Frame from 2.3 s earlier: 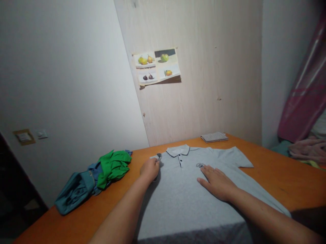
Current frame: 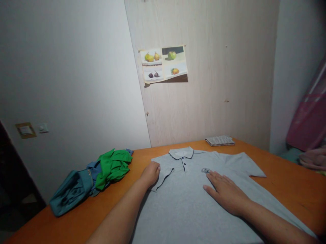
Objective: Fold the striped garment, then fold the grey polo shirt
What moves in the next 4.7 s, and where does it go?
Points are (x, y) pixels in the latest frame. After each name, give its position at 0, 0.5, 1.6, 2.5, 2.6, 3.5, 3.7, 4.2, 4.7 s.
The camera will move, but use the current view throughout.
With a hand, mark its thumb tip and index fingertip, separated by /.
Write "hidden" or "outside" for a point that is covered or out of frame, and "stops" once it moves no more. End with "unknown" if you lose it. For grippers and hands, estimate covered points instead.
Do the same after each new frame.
grey polo shirt: (190, 200) (189, 197) (192, 197) (189, 201) (189, 201) (188, 201) (192, 206) (189, 193) (187, 198)
left hand: (160, 169)/(160, 171) (163, 164)/(162, 165) (168, 156)/(167, 157) (166, 159)/(164, 159) (158, 154)/(159, 157) (155, 166)/(158, 163) (159, 169)/(162, 166) (162, 170)/(163, 166) (165, 171)/(162, 165)

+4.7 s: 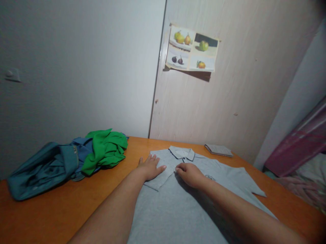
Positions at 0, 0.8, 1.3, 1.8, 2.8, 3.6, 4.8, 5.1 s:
grey polo shirt: (186, 202) (179, 195) (178, 196) (175, 196) (185, 195) (188, 201) (202, 212) (202, 216)
right hand: (177, 170)/(176, 171) (165, 161)/(167, 162) (169, 166)/(172, 165) (162, 161)/(161, 160) (176, 199)/(174, 178) (190, 182)/(191, 170) (214, 187)/(214, 177) (214, 187)/(214, 176)

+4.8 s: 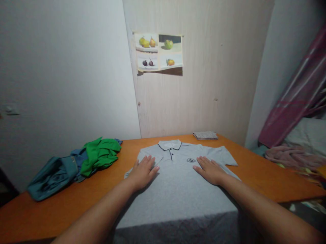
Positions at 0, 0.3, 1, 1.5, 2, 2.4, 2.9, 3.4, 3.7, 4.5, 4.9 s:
grey polo shirt: (176, 186) (175, 189) (179, 188) (180, 187) (184, 186) (183, 184) (183, 182) (190, 180) (190, 180) (183, 172) (182, 173)
left hand: (158, 168)/(154, 160) (145, 187)/(143, 171) (169, 193)/(162, 176) (168, 195)/(162, 175) (167, 194)/(162, 174) (167, 194)/(162, 174) (172, 184)/(166, 178) (189, 174)/(184, 164) stops
right hand: (194, 168)/(198, 159) (194, 167)/(197, 159) (193, 167)/(196, 159) (175, 185)/(176, 170) (206, 181)/(209, 169) (193, 178)/(195, 167) (200, 174)/(203, 164) unknown

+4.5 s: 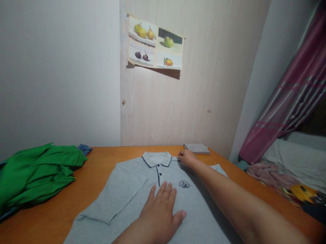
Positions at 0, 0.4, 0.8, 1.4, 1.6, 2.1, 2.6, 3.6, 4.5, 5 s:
grey polo shirt: (173, 203) (171, 202) (170, 203) (170, 206) (169, 206) (169, 206) (168, 204) (164, 206) (180, 213) (181, 213)
right hand: (180, 157)/(179, 157) (173, 158)/(172, 159) (174, 155)/(173, 156) (183, 153)/(182, 154) (186, 159)/(186, 160) (189, 158)/(188, 159) (167, 160)/(166, 156) (159, 168)/(160, 160) (221, 173)/(226, 174) (220, 165)/(221, 166)

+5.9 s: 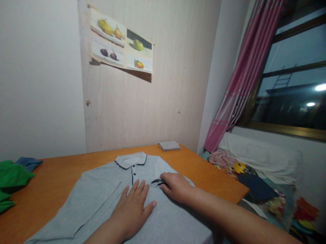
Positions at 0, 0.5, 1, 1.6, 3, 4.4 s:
grey polo shirt: (150, 213) (150, 218) (150, 220) (147, 223) (145, 225) (146, 217)
right hand: (161, 187)/(162, 183) (181, 173)/(180, 173) (185, 181)/(187, 184) (160, 189)/(158, 179) (160, 176)/(163, 167) (159, 176)/(160, 169)

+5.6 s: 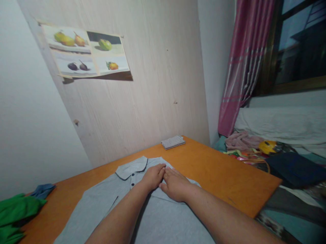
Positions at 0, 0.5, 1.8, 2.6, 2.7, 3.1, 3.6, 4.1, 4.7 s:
grey polo shirt: (153, 213) (154, 211) (148, 227) (149, 226) (149, 228) (143, 243) (145, 236) stops
left hand: (164, 169)/(166, 166) (162, 167)/(164, 161) (159, 186)/(160, 177) (158, 185)/(160, 177) (158, 184)/(160, 177) (176, 199)/(181, 187) (176, 193)/(181, 185) (179, 198)/(186, 194) (185, 213)/(187, 198)
right hand: (159, 186)/(161, 170) (159, 185)/(162, 172) (166, 167)/(167, 172) (194, 180)/(194, 182) (193, 180)/(193, 182) (193, 180)/(192, 181) stops

